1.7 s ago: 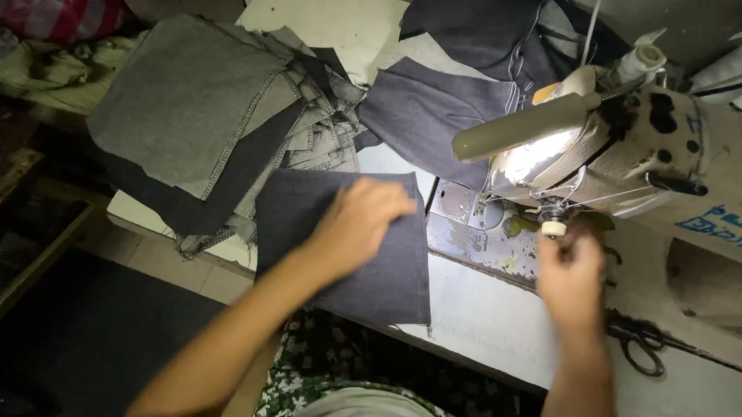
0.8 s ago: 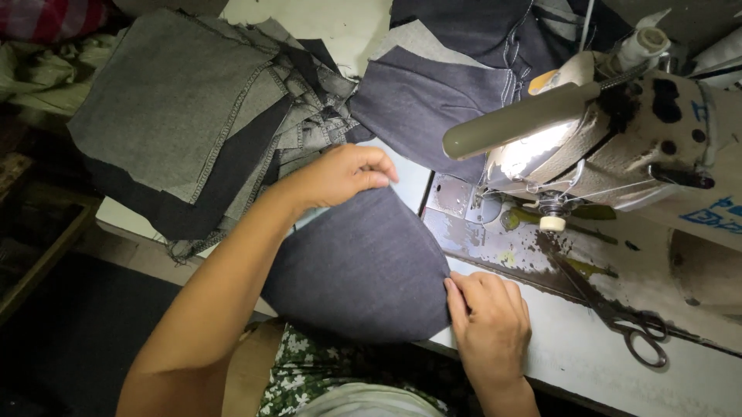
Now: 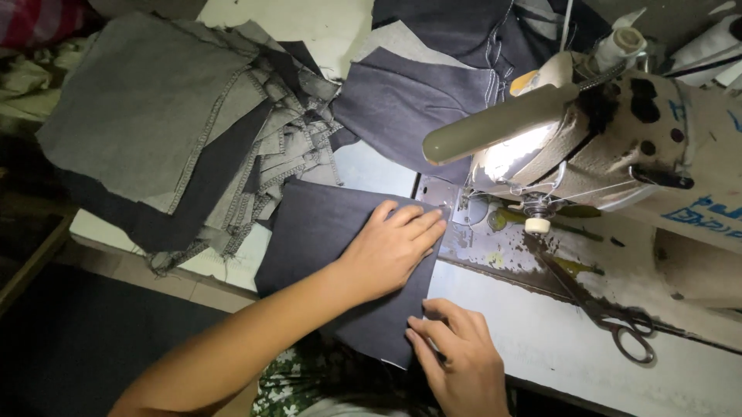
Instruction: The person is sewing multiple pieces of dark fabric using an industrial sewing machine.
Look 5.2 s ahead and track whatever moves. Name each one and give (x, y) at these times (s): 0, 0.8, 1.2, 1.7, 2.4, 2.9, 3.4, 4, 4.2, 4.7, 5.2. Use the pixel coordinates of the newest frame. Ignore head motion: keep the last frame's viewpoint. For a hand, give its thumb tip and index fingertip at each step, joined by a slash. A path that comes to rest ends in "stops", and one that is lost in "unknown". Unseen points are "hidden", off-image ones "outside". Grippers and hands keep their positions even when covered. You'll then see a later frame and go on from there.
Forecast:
dark denim pocket piece: (348, 266) (369, 253) (372, 247) (372, 247) (380, 216) (379, 215) (392, 165) (405, 122) (407, 121) (412, 124) (412, 124)
dark denim pocket piece: (145, 107) (145, 107) (145, 107) (145, 107) (145, 107) (145, 107) (145, 107) (145, 107) (145, 107) (145, 107) (129, 111)
left hand: (428, 247)/(443, 224) (439, 232)/(443, 223) (427, 255)/(436, 258) (414, 282)/(432, 284) (424, 266)/(434, 265) (396, 290)/(428, 301) (413, 239)/(439, 252) (437, 161)/(448, 169) (412, 143)/(396, 148) (374, 119)/(396, 107) (151, 209)/(152, 195)
right hand: (412, 333)/(411, 325) (434, 315)/(431, 306) (453, 316)/(458, 303) (433, 324)/(432, 313) (439, 287)/(462, 271) (446, 314)/(440, 300) (474, 279)/(453, 262) (472, 278)/(453, 264) (470, 278)/(454, 264) (465, 278)/(450, 272) (467, 289)/(449, 280)

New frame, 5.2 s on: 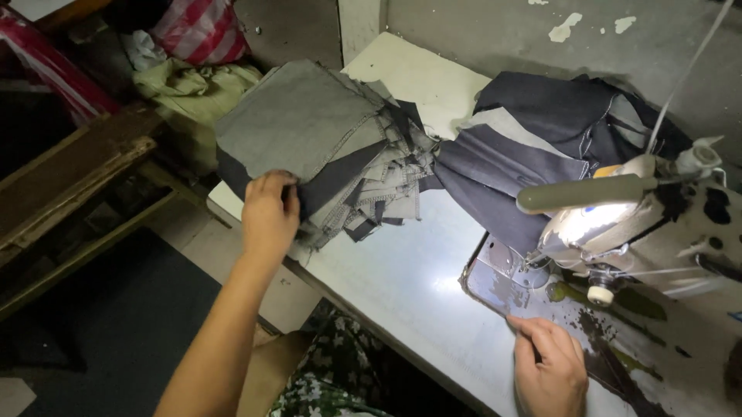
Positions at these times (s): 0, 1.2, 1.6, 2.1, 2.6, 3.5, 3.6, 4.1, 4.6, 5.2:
dark denim pocket piece: (296, 122) (393, 311) (395, 415) (403, 318) (448, 317) (451, 344) (450, 345) (421, 325) (401, 302) (421, 292)
dark denim pocket piece: hidden hidden (339, 153) (313, 158) stops
left hand: (289, 192)/(293, 183) (371, 242)/(390, 244) (276, 72)/(289, 65) (387, 185)/(400, 178) (439, 311)/(467, 301) (455, 260)/(465, 259) (455, 264)/(464, 260) (460, 248)/(448, 254) (492, 292)/(494, 296) (506, 299)/(506, 287)
right hand: (523, 335)/(508, 322) outside/(398, 401) outside (434, 410)/(439, 357) (439, 381)/(466, 320) (516, 323)/(522, 310) (516, 323)/(522, 309) (502, 331)/(496, 337) (464, 361)/(467, 350) (485, 350)/(486, 340)

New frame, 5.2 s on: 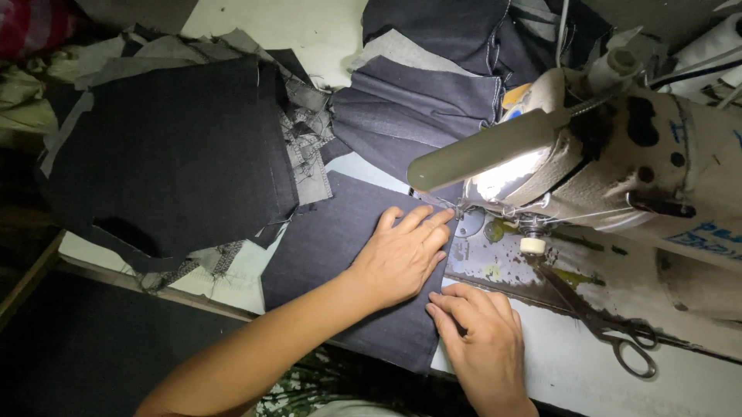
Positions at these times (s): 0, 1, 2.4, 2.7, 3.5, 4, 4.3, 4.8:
dark denim pocket piece: (357, 266) (374, 239) (376, 212) (375, 208) (396, 160) (395, 141) (406, 102) (412, 110)
left hand: (443, 251)/(441, 237) (427, 267)/(438, 254) (422, 272)/(435, 275) (413, 274)/(430, 281) (419, 221)/(436, 235) (436, 172)/(440, 186) (470, 109)/(463, 75) (321, 196)/(336, 185)
right hand: (433, 312)/(431, 301) (436, 309)/(464, 296) (443, 303)/(438, 296) (441, 290)/(456, 279) (473, 269)/(450, 241) (474, 267)/(453, 243) stops

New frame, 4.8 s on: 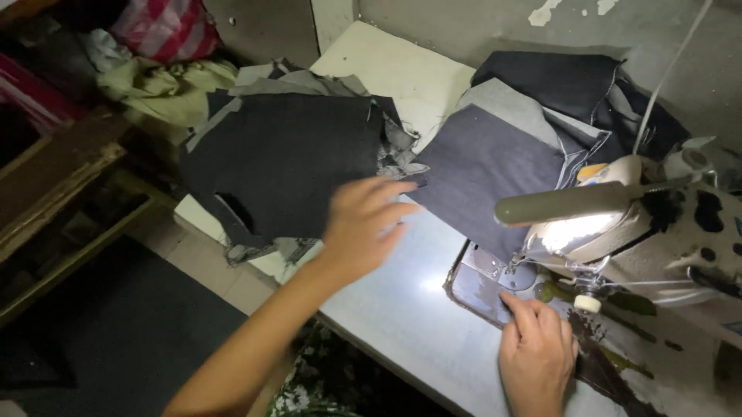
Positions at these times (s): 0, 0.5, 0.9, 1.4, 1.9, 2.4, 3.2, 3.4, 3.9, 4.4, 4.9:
dark denim pocket piece: (284, 162) (280, 161) (293, 174) (451, 365) (436, 347) (387, 316) (405, 302) (412, 295) (424, 282) (433, 277) (433, 276)
left hand: (400, 219)/(417, 213) (322, 231)/(322, 222) (356, 244)/(366, 240) (438, 342)/(443, 341) (403, 267)/(409, 259) (459, 261)/(469, 258) (482, 303)/(492, 287) (487, 294)/(499, 280) (484, 279)/(498, 278) (463, 315)/(481, 318) (454, 323)/(479, 334)
right hand: (517, 324)/(504, 297) (517, 326)/(503, 302) (519, 327)/(505, 304) (531, 346)/(524, 331) (486, 309)/(484, 295) (450, 374)/(453, 354) (466, 367)/(473, 341) (473, 361)/(479, 335) (487, 346)/(488, 320) (472, 361)/(499, 351) (474, 369)/(474, 362)

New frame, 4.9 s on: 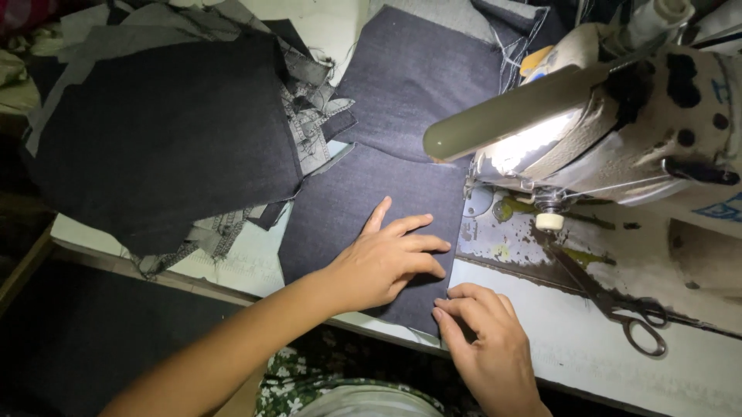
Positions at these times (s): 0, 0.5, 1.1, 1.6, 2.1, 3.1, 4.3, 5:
dark denim pocket piece: (373, 232) (385, 201) (383, 198) (393, 159) (392, 136) (445, 86) stops
dark denim pocket piece: (172, 133) (172, 133) (172, 133) (172, 133) (172, 133) (172, 133) (403, 291) (401, 293)
left hand: (410, 272)/(437, 277) (438, 240)/(448, 239) (421, 274)/(439, 277) (419, 217)/(443, 235) (437, 183)/(457, 198) (352, 185)/(382, 170) (377, 229)/(386, 222) (373, 222)/(381, 210)
right hand: (438, 316)/(437, 309) (458, 269)/(452, 261) (454, 286)/(454, 281) (488, 264)/(459, 232) (493, 240)/(467, 217) (487, 247)/(463, 228) (480, 272)/(474, 259) (457, 261)/(455, 251)

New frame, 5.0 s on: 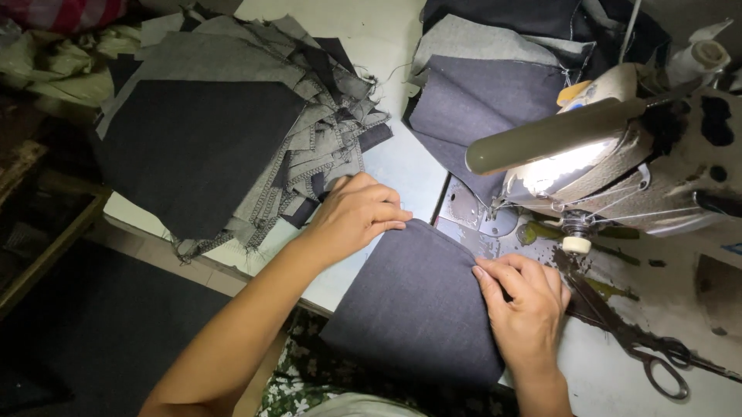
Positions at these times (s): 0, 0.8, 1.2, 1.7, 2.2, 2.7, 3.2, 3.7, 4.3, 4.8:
dark denim pocket piece: (417, 303) (367, 272) (373, 265) (388, 250) (393, 237) (397, 235) (396, 235) (401, 231) (407, 204) (408, 202)
left hand: (401, 229)/(410, 219) (461, 247)/(461, 252) (464, 267)/(471, 241) (473, 244)/(478, 224) (455, 268)/(469, 251) (464, 268)/(475, 245) (457, 268)/(483, 253) (466, 269)/(487, 257) (461, 252)/(482, 247) (459, 266)/(481, 263)
right hand: (479, 275)/(478, 265) (445, 333)/(449, 307) (449, 321)/(452, 299) (464, 301)/(466, 280) (472, 312)/(482, 296) (466, 306)/(491, 296) (460, 303)/(475, 296) (469, 309)/(468, 306) (481, 283)/(493, 272) (469, 293)/(472, 291)

